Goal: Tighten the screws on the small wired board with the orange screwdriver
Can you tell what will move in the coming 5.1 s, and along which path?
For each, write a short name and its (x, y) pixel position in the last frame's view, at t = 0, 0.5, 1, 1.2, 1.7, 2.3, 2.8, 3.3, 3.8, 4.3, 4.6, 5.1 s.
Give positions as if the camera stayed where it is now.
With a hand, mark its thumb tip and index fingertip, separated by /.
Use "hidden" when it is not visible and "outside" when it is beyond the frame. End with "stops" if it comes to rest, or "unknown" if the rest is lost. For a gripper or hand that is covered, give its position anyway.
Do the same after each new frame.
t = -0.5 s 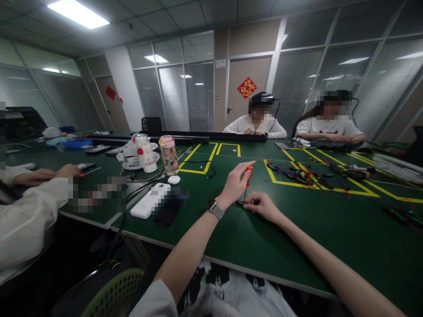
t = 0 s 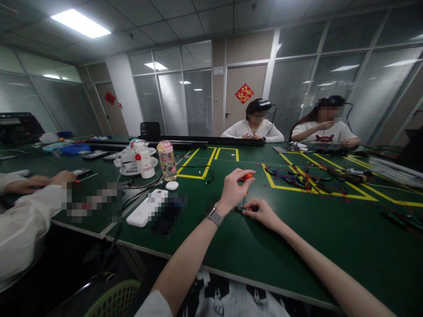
left hand: (254, 178)/(257, 174) (250, 176)/(250, 174) (244, 173)/(249, 166) (249, 177)/(250, 169) (247, 175)/(250, 169) (250, 176)/(252, 171) (247, 175)/(248, 172) (246, 174)/(249, 170) (243, 172)/(249, 165) (246, 175)/(251, 170) stops

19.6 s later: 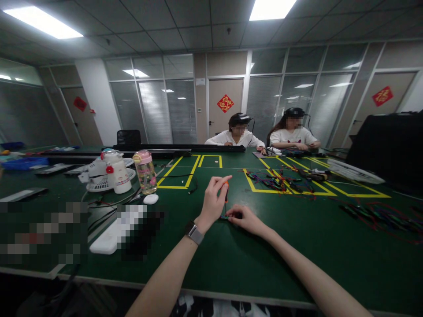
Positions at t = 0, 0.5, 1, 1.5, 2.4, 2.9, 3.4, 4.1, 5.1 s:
right hand: (230, 219)/(226, 217) (230, 219)/(226, 217) (230, 219)/(226, 216) (230, 219)/(226, 217) (230, 219)/(226, 217) (229, 221)/(226, 217) (227, 220)/(226, 216) (226, 222)/(227, 217) (224, 196)/(228, 187)

